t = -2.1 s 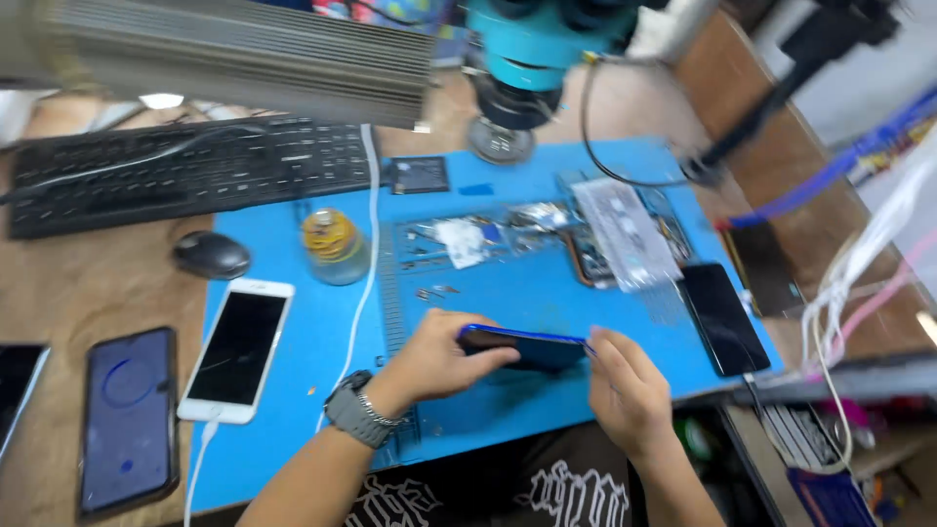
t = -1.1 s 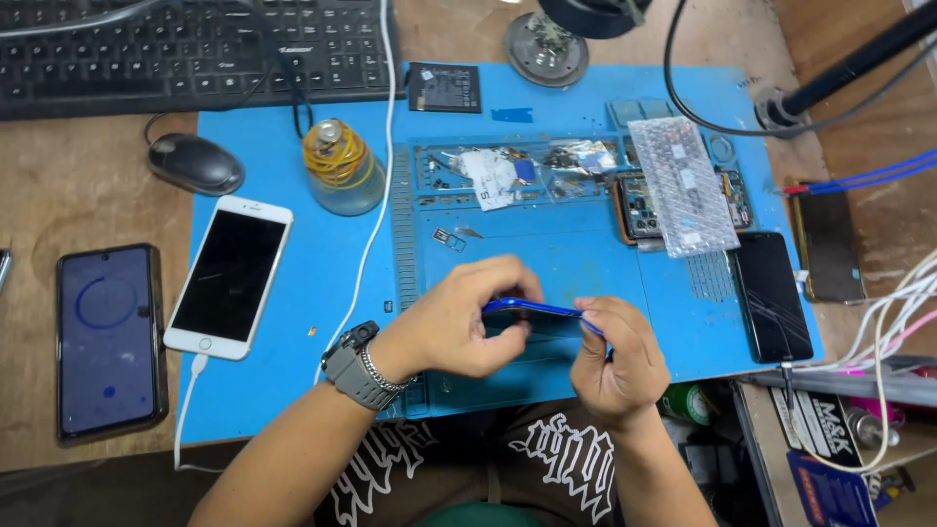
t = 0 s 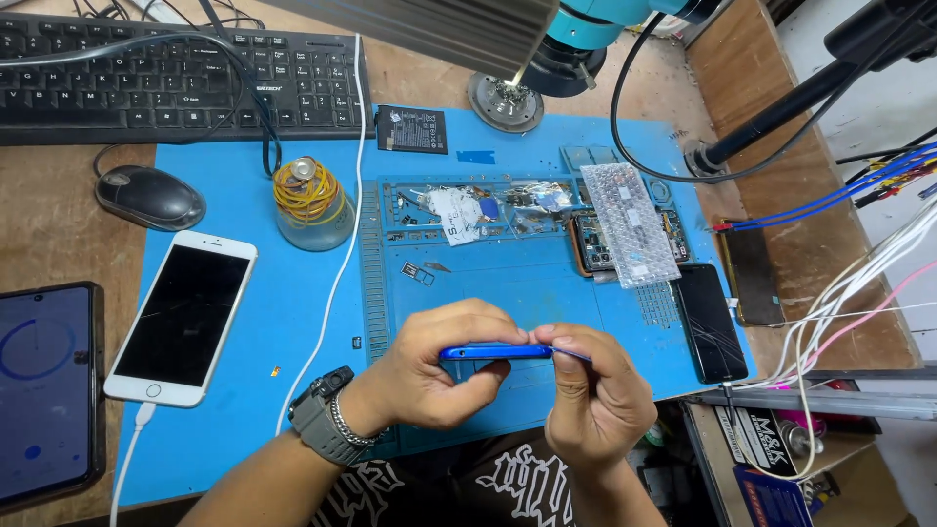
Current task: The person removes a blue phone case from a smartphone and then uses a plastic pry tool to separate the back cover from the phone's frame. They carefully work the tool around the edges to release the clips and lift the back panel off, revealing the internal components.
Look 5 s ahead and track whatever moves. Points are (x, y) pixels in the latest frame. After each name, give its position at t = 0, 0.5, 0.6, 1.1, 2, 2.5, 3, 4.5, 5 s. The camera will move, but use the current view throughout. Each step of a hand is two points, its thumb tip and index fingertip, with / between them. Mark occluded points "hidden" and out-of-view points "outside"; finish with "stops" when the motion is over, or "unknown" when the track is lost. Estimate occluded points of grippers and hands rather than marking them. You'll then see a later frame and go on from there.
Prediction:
smartphone body with black screen: (501, 360) (491, 356) (488, 357) (488, 372) (553, 384) (624, 372) hidden (549, 359) (518, 362)
blue phone back cover: (498, 351) (489, 349) (488, 350) (488, 365) (553, 374) (629, 363) hidden (547, 350) (520, 353)
small blue plastic pry pick: (572, 354) (567, 356) (566, 360) (558, 376) (576, 400) (670, 386) (631, 388) (608, 367) (545, 370)
left hand: (499, 361)/(526, 338) (493, 358)/(519, 337) (497, 361)/(519, 337) (529, 386)/(516, 352) (576, 381)/(557, 376) (603, 381)/(605, 367) (608, 387)/(610, 382) (490, 354)/(482, 353) (484, 357)/(485, 359)
right hand: (565, 350)/(558, 346) (560, 353)/(551, 347) (560, 354)/(551, 348) (553, 374)/(550, 358) (590, 409)/(576, 381) (663, 376)/(661, 366) (646, 381)/(627, 380) (598, 361)/(592, 360) (550, 366)/(535, 359)

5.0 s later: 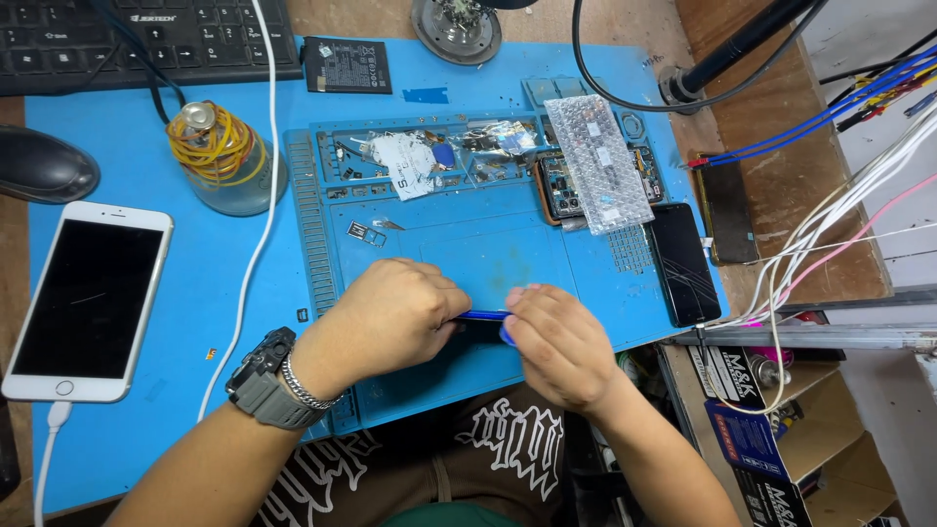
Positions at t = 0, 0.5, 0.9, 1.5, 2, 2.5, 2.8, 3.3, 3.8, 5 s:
smartphone body with black screen: (480, 325) (491, 306) (486, 283) (491, 266) (487, 275) (487, 273) (487, 273) (485, 273) (486, 265) (574, 258)
blue phone back cover: (482, 315) (493, 296) (500, 249) (500, 266) (499, 276) (503, 275) (502, 275) (498, 275) (496, 264) (586, 247)
small blue plastic pry pick: (507, 334) (539, 311) (597, 306) stops
left hand: (446, 320)/(446, 323) (450, 318)/(438, 310) (460, 323)/(484, 246) (493, 281)/(487, 245) (497, 323)/(492, 246) (508, 319)/(507, 252) (509, 317)/(507, 255) (506, 316)/(505, 258) (496, 280)/(476, 291) (580, 316)/(610, 264)
right hand: (513, 328)/(497, 321) (564, 317)/(539, 304) (597, 311)/(605, 289) (476, 378)/(498, 299) (490, 375)/(504, 293) (501, 372)/(509, 282) (503, 371)/(508, 281) (502, 370)/(508, 285) (496, 363)/(507, 310) (592, 303)/(581, 264)

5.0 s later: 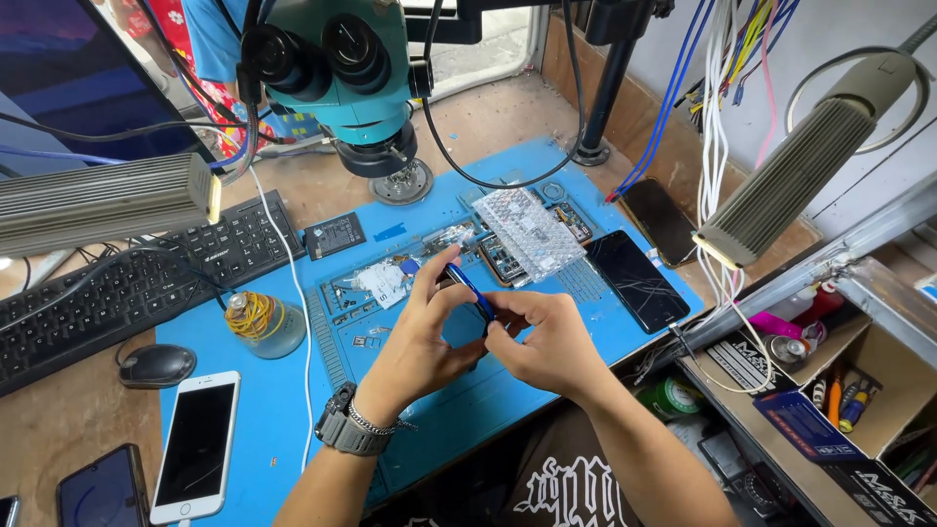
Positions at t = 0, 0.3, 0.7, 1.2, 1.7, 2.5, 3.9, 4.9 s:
smartphone body with black screen: (466, 300) (471, 300) (464, 308) (464, 310) (457, 309) (424, 327) (424, 320) (416, 321)
blue phone back cover: (470, 290) (475, 289) (468, 292) (468, 294) (459, 293) (421, 308) (417, 295) (416, 299)
left hand: (495, 339)/(480, 295) (498, 329)/(478, 299) (485, 329)/(475, 302) (485, 340)/(478, 310) (474, 331)/(462, 304) (426, 312)/(400, 294) stops
right hand: (489, 326)/(476, 302) (496, 319)/(479, 292) (492, 323)/(471, 303) (497, 325)/(476, 316) (486, 328)/(468, 323) (473, 370)/(446, 327) (466, 358)/(436, 312) (470, 360)/(445, 314)

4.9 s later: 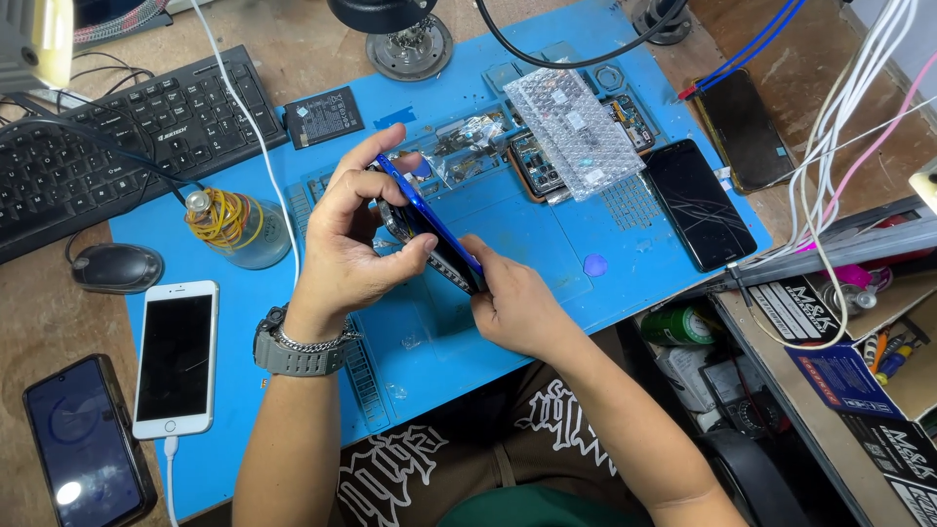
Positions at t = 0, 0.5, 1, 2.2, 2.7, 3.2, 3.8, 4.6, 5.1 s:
smartphone body with black screen: (427, 244) (428, 245) (416, 243) (415, 243) (427, 256) (441, 240) (459, 221) (430, 244) (458, 257)
blue phone back cover: (429, 217) (427, 216) (423, 217) (419, 215) (424, 225) (470, 211) (459, 244) (421, 272) (439, 285)
small blue plastic pry pick: (594, 265) (594, 265) (594, 265) (594, 265) (594, 265) (594, 265) (594, 265) (599, 278) (499, 310)
left hand: (436, 238)/(402, 208) (435, 239)/(404, 207) (415, 225)/(376, 192) (413, 230)/(377, 190) (428, 246)/(380, 214) (384, 231)/(367, 215) (394, 198)/(389, 181) (428, 253)/(378, 226) (481, 287)/(433, 264)
right hand: (488, 291)/(462, 235) (489, 289)/(462, 237) (488, 286)/(459, 237) (487, 288)/(456, 236) (490, 309)/(462, 235) (536, 244)/(519, 216) (503, 276)/(507, 254) (590, 278)/(588, 255) (516, 314)/(498, 308)

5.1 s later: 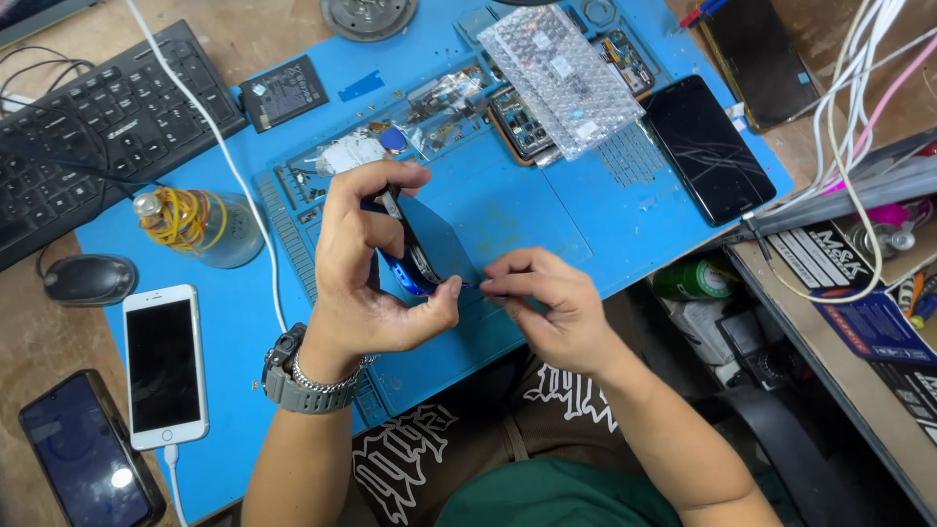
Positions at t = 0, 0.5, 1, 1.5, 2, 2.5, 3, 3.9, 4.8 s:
smartphone body with black screen: (425, 242) (433, 245) (436, 247) (429, 250) (431, 247) (426, 248) (452, 251) (392, 218) (444, 240)
blue phone back cover: (406, 275) (419, 290) (425, 286) (421, 289) (424, 286) (417, 288) (422, 296) (385, 253) (427, 285)
left hand: (454, 272)/(396, 253) (467, 278)/(409, 269) (471, 277)/(414, 273) (470, 277)/(410, 272) (470, 278)/(412, 272) (464, 276)/(406, 269) (467, 283)/(406, 275) (362, 225)/(301, 208) (474, 271)/(412, 265)
right hand: (507, 292)/(486, 288) (503, 292)/(494, 282) (494, 297)/(493, 284) (497, 293)/(492, 285) (499, 293)/(490, 283) (491, 295)/(487, 284) (498, 296)/(492, 288) (485, 276)/(477, 270) (506, 280)/(497, 271)

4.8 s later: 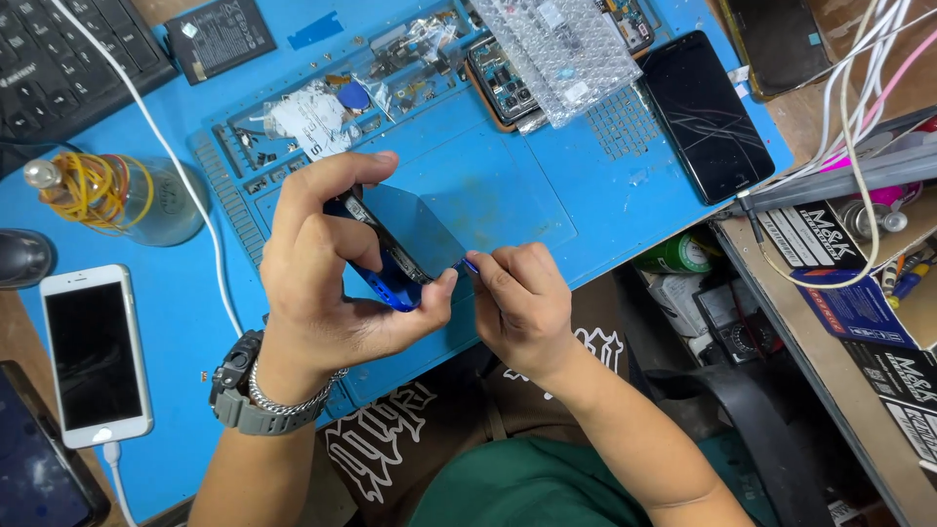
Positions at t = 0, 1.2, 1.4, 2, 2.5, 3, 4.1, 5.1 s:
smartphone body with black screen: (407, 231) (416, 242) (412, 237) (376, 243) (375, 245) (368, 247) (305, 229) (426, 168)
blue phone back cover: (387, 285) (381, 302) (375, 299) (322, 318) (321, 322) (321, 319) (311, 281) (267, 272)
small blue plastic pry pick: (470, 265) (469, 264) (469, 264) (455, 275) (454, 271) (457, 269) (529, 216) (529, 216)
left hand: (443, 267)/(368, 262) (429, 275)/(351, 266) (423, 273)/(346, 265) (384, 308)/(304, 286) (382, 314)/(301, 285) (371, 306)/(290, 284) (295, 264)/(227, 253) (299, 287)/(233, 237)
right hand: (482, 266)/(472, 257) (476, 266)/(471, 263) (482, 269)/(470, 260) (461, 273)/(453, 266) (484, 265)/(462, 264) (462, 272)/(457, 268) (528, 223)/(555, 165) (444, 221)/(418, 90)

